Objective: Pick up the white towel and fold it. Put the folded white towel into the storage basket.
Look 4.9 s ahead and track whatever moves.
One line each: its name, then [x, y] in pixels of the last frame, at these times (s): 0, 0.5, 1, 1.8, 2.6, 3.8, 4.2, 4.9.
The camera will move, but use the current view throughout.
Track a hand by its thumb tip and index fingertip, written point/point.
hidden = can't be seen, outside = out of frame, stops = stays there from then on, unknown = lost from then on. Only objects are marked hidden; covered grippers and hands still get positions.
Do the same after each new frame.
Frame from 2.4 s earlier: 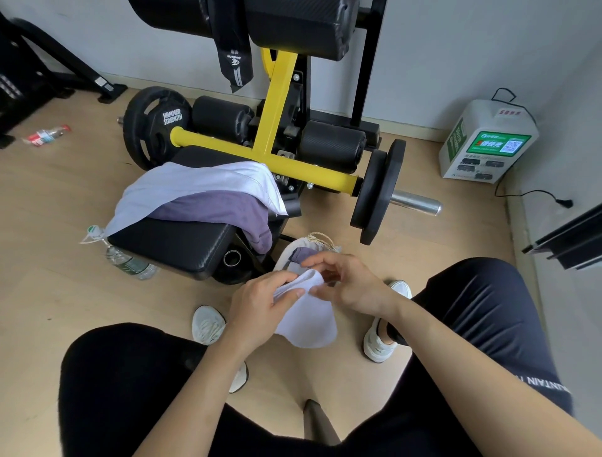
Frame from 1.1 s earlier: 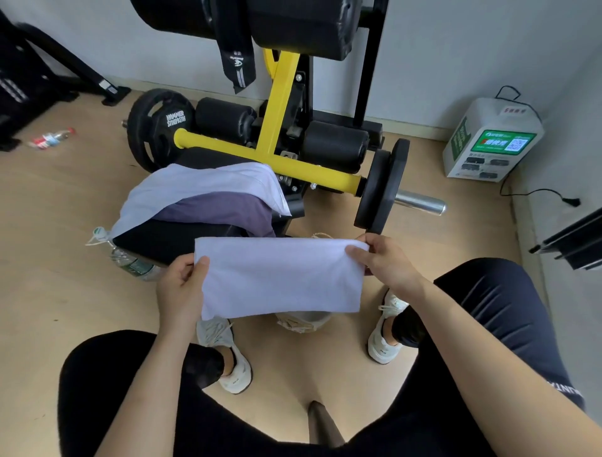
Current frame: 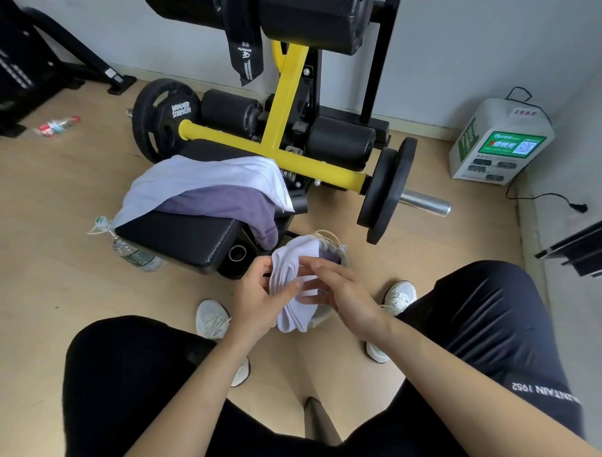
white towel: [293, 283] [291, 282] [288, 280] [300, 287] [289, 286] [306, 298] [295, 295] [295, 298]
left hand: [301, 281]/[286, 266] [264, 258]/[269, 252] [254, 260]/[245, 253] [287, 294]/[276, 251] [288, 280]/[273, 254] [296, 288]/[293, 289] [273, 286]/[267, 288] [277, 294]/[275, 288]
right hand: [313, 265]/[295, 262] [311, 265]/[321, 237] [316, 267]/[317, 231] [311, 311]/[311, 251] [290, 294]/[291, 255] [317, 308]/[293, 273] [309, 301]/[283, 276] [305, 309]/[287, 286]

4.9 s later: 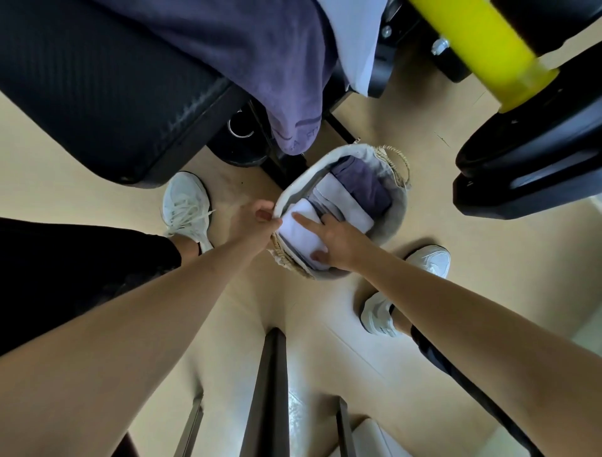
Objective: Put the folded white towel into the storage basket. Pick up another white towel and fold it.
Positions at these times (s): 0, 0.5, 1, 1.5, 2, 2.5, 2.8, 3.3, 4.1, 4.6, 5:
white towel: [303, 234] [303, 229] [307, 233] [308, 247] stops
white towel: [356, 33] [356, 33] [356, 33] [356, 33] outside outside [505, 51] [446, 290] [260, 279] [286, 276] [278, 355]
left hand: [279, 221]/[279, 211] [282, 218]/[283, 210] [278, 223]/[281, 214] [293, 217]/[303, 214] [232, 88]/[223, 14] [233, 120]/[230, 46] [205, 130]/[213, 78] unknown
right hand: [311, 253]/[298, 211] [316, 258]/[300, 223] [321, 256]/[305, 223] [362, 183]/[360, 174] outside unknown

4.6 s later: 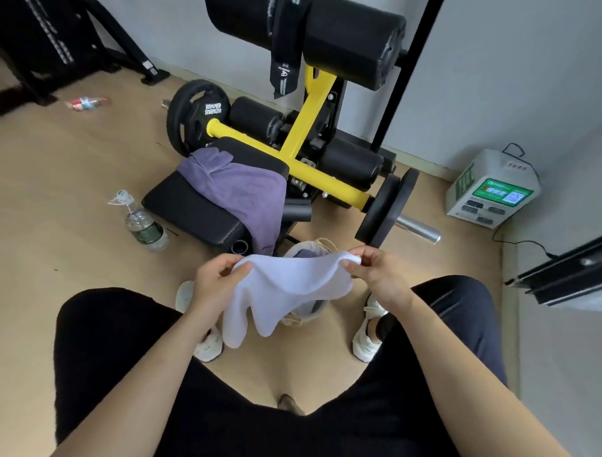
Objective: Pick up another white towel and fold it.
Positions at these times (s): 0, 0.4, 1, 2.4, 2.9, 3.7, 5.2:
white towel: [282, 285] [286, 319] [303, 307] [297, 301] [288, 324] [287, 301] [288, 281]
left hand: [248, 265]/[248, 263] [292, 289]/[292, 286] [290, 304]/[286, 304] [282, 277]/[286, 273] [289, 282]/[296, 278] [259, 264]/[264, 265] [236, 260]/[240, 256]
right hand: [340, 263]/[344, 263] [298, 289]/[296, 272] [329, 269]/[333, 270] [318, 271]/[316, 270] [296, 289]/[306, 281] [320, 301]/[330, 298] [359, 265]/[364, 267]

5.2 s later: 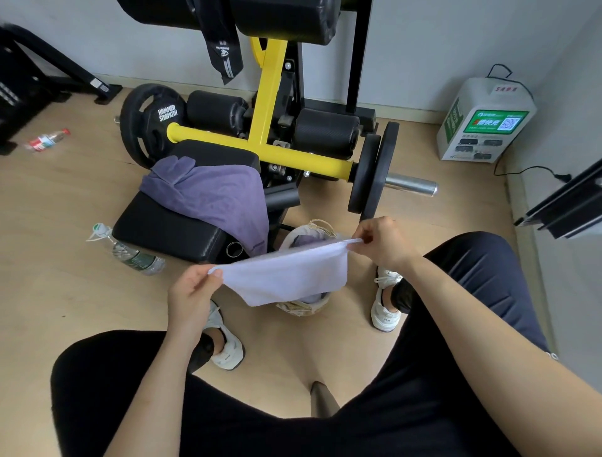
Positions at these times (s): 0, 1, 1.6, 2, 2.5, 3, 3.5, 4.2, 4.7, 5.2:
white towel: [287, 274] [299, 273] [290, 269] [297, 288] [292, 285] [285, 294] [279, 294] [300, 283] [295, 295] [254, 276]
left hand: [218, 272]/[222, 268] [248, 271]/[249, 271] [225, 272]/[227, 272] [257, 271]/[258, 268] [281, 277]/[280, 268] [272, 282]/[272, 275] [258, 281]/[259, 278] [282, 288]/[280, 258] [288, 266]/[281, 276] [192, 245]/[198, 261]
right hand: [352, 243]/[357, 245] [333, 230]/[335, 237] [351, 223]/[352, 229] [314, 246]/[317, 250] [293, 282]/[279, 276] [319, 275]/[308, 267] [307, 277]/[309, 271] [305, 263]/[301, 260] [301, 285]/[297, 279] [319, 292]/[322, 285]

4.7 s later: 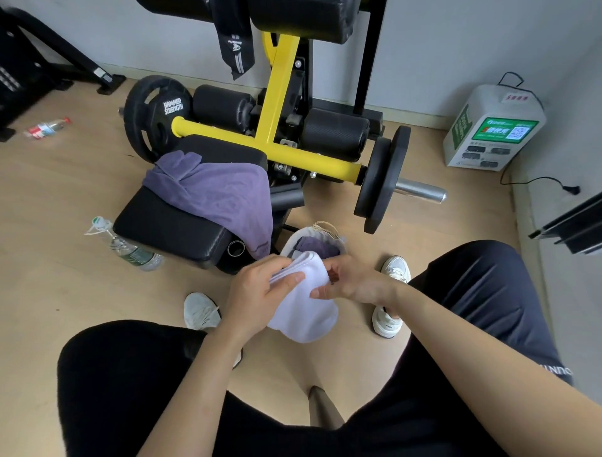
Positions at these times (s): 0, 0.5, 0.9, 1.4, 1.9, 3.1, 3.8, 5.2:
white towel: [304, 302] [261, 279] [266, 279] [271, 275] [273, 271] [293, 288] [286, 281] [302, 295]
left hand: [298, 271]/[290, 281] [198, 245]/[204, 262] [189, 256]/[195, 263] [198, 262]/[204, 268] [199, 261]/[207, 265] [297, 274]/[292, 267] [256, 258]/[264, 253] [298, 311]/[289, 258]
right hand: [310, 291]/[305, 284] [326, 298]/[330, 291] [333, 257]/[329, 241] [340, 245]/[338, 226] [344, 239]/[340, 226] [306, 267]/[295, 258] [315, 261]/[306, 246] [300, 321]/[294, 258]

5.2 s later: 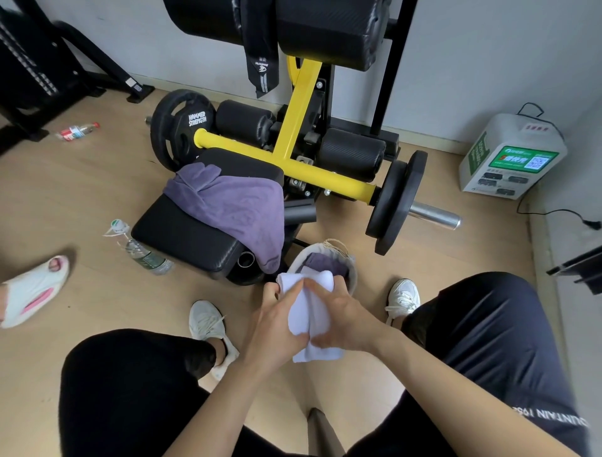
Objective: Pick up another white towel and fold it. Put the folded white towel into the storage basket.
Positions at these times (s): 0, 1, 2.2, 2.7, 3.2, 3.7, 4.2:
white towel: [309, 315] [298, 297] [314, 288] [300, 296] [301, 299] [299, 300] [305, 297]
left hand: [305, 330]/[300, 276] [295, 303]/[290, 269] [287, 307]/[274, 301] [289, 290]/[282, 301] [289, 299]/[279, 297] [281, 302]/[279, 298] [281, 300]/[277, 296]
right hand: [306, 341]/[305, 276] [304, 318]/[296, 278] [319, 306]/[305, 277] [313, 312]/[293, 285] [318, 322]/[294, 294] [313, 322]/[292, 294] [332, 295]/[330, 292]

